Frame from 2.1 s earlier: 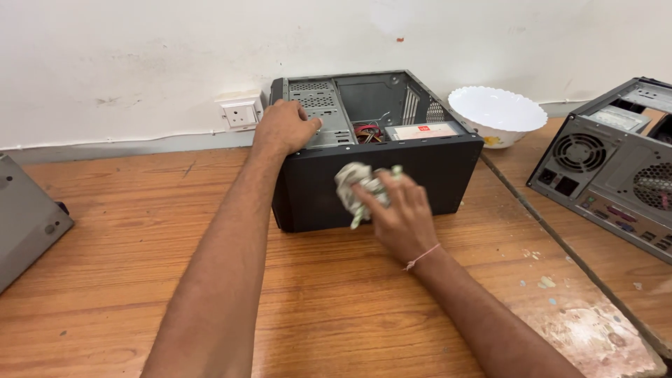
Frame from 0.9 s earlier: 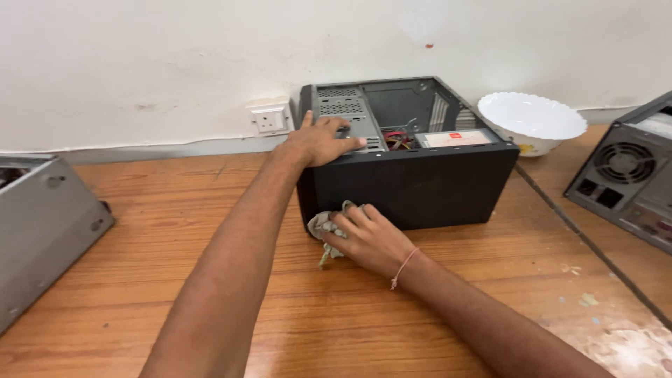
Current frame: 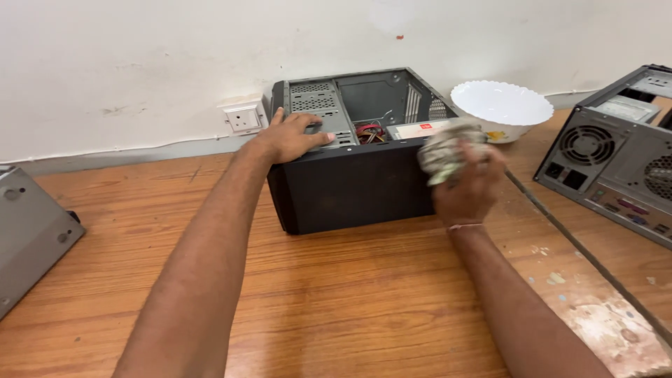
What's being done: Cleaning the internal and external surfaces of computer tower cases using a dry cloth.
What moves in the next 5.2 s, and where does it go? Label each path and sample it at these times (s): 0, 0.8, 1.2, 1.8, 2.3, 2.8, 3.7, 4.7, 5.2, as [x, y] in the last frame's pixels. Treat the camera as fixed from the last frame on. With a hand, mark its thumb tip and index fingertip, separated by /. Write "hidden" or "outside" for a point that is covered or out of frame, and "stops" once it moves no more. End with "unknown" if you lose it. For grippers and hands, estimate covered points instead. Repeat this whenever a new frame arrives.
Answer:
crumpled off-white cloth: [449, 152] [406, 158] [377, 178] [463, 144] [376, 169] [316, 219] [313, 207] [457, 137] [351, 188]
right hand: [448, 158]/[465, 138] [410, 169]/[417, 146] [385, 190]/[381, 169] [452, 156]/[480, 135] [389, 184]/[383, 162] [330, 224]/[309, 210] [329, 213]/[310, 200] [448, 149]/[471, 125] [362, 199]/[352, 175]

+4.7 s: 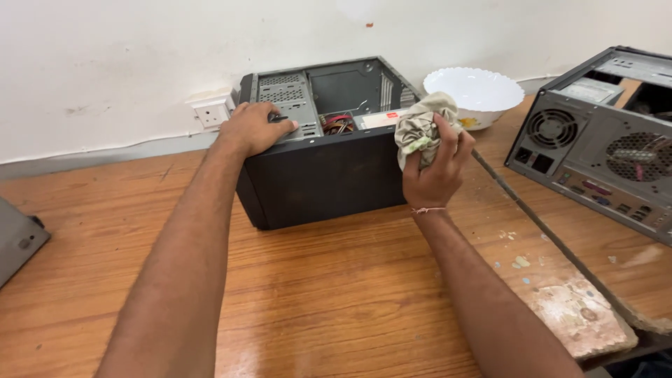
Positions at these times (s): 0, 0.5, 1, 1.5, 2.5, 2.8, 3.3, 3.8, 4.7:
crumpled off-white cloth: [423, 129] [318, 185] [407, 129] [418, 137] [380, 214] [321, 233] [406, 145] [374, 139] [372, 151]
open black computer tower case: [341, 143] [341, 143] [341, 143] [335, 146] [330, 178] [318, 166] [329, 170] [335, 175] [321, 165]
left hand: [295, 127]/[275, 114] [294, 128]/[276, 116] [294, 127]/[278, 118] [290, 129]/[274, 123] [234, 154]/[214, 136] [217, 134]/[181, 134] [255, 148]/[238, 155] [247, 143]/[225, 133] [271, 139]/[241, 121]
right hand: [416, 142]/[436, 116] [331, 196]/[318, 172] [397, 141]/[417, 120] [418, 142]/[429, 123] [380, 209]/[396, 200] [316, 210]/[338, 194] [403, 126]/[411, 133] [377, 103]/[386, 82] [370, 171]/[389, 144]

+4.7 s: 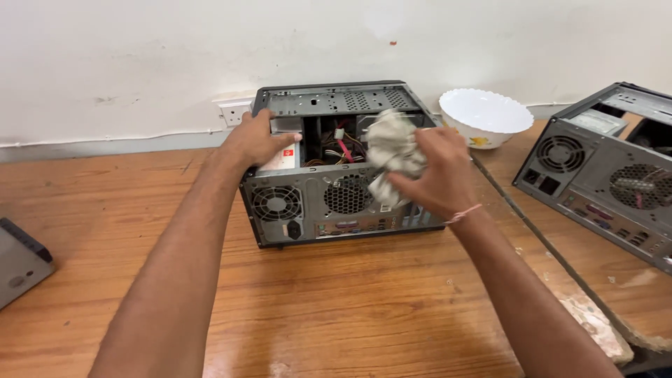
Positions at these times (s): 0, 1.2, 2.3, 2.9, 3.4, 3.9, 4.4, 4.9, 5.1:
crumpled off-white cloth: [393, 154] [296, 229] [335, 187] [318, 204] [286, 231] [332, 210] [393, 173] [335, 204] [347, 188]
left hand: [298, 137]/[270, 118] [317, 151]/[295, 126] [310, 146]/[280, 128] [305, 147]/[278, 130] stops
right hand: [390, 172]/[410, 148] [329, 229]/[304, 221] [342, 194]/[332, 176] [336, 207]/[305, 197] [299, 245]/[276, 238] [333, 214]/[329, 204] [403, 169]/[416, 160] [323, 223]/[325, 208] [343, 202]/[353, 183]

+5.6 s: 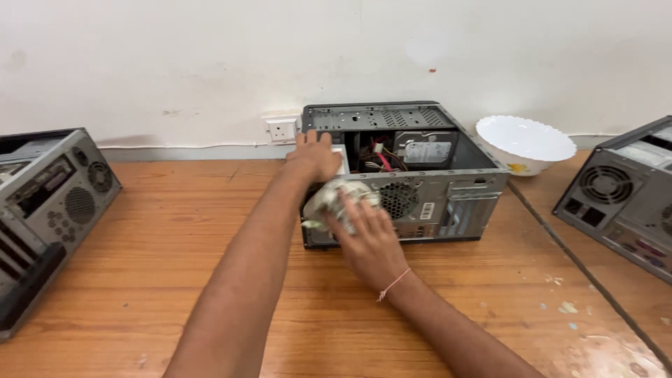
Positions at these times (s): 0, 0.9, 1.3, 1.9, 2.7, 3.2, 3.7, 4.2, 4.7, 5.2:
crumpled off-white cloth: [338, 205] [354, 210] [328, 231] [333, 227] [327, 217] [327, 220] [340, 223] [380, 192] [382, 190] [406, 186]
left hand: [340, 153]/[328, 137] [352, 156]/[322, 132] [351, 157]/[322, 133] [340, 153]/[322, 138] [336, 154]/[318, 138] [338, 154]/[321, 139] [340, 155]/[319, 140] [326, 141]/[323, 143] [322, 123]/[321, 126] [330, 147]/[325, 150]
right hand: [345, 223]/[328, 202] [358, 226]/[349, 217] [347, 252]/[321, 239] [345, 252]/[318, 240] [332, 244]/[311, 225] [337, 248]/[311, 234] [344, 239]/[335, 224] [382, 206]/[376, 184] [394, 202]/[379, 187] [401, 204]/[402, 180]

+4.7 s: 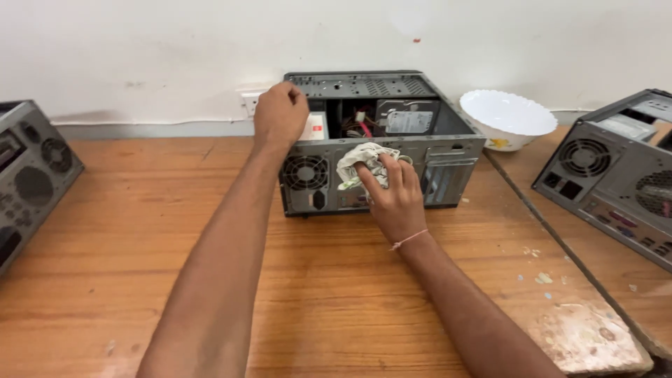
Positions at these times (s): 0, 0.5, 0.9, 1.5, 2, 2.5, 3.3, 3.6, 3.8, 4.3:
crumpled off-white cloth: [364, 167] [389, 163] [385, 164] [366, 173] [328, 183] [363, 164] [337, 176] [336, 181] [336, 178] [345, 178]
left hand: [301, 95]/[301, 99] [310, 120]/[304, 123] [306, 150]/[287, 125] [296, 161]/[290, 141] [299, 165]/[291, 143] [337, 186]/[314, 145] [337, 190]/[337, 159] [331, 199]/[326, 162] [337, 208]/[327, 164] [329, 196]/[338, 167]
right hand: [377, 180]/[361, 164] [385, 181]/[385, 157] [388, 185]/[383, 158] [365, 192]/[362, 166] [342, 189]/[341, 165] [355, 180]/[375, 153] [328, 198]/[345, 164] [333, 205]/[342, 160] [341, 195]/[346, 157] [342, 196]/[343, 160]

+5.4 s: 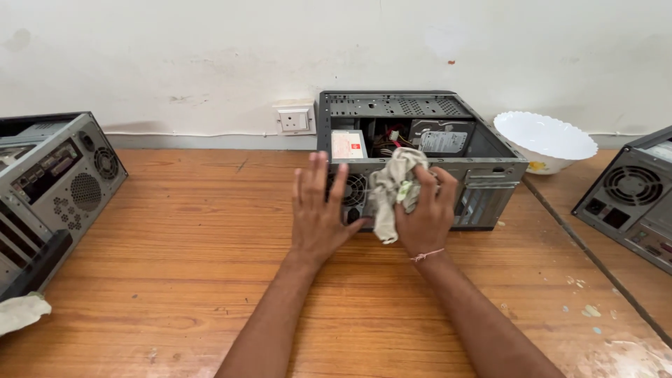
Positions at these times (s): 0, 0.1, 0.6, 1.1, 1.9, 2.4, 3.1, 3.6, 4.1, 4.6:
crumpled off-white cloth: [396, 189] [372, 203] [361, 207] [356, 210] [366, 226] [347, 199] [389, 178] [369, 180] [376, 187] [362, 204]
left hand: [369, 221]/[339, 164] [369, 219]/[367, 182] [359, 206]/[370, 187] [351, 209]/[355, 185] [360, 230]/[382, 216] [349, 202]/[346, 166] [359, 213]/[346, 169] [322, 196]/[317, 157] [318, 192]/[320, 158] [324, 195]/[319, 158]
right hand: [399, 192]/[421, 167] [381, 199]/[398, 174] [400, 187]/[414, 165] [423, 169]/[442, 157] [419, 174]/[438, 154] [371, 204]/[361, 162] [372, 195]/[389, 166] [361, 200]/[367, 174] [365, 186]/[379, 170] [360, 211]/[360, 201]

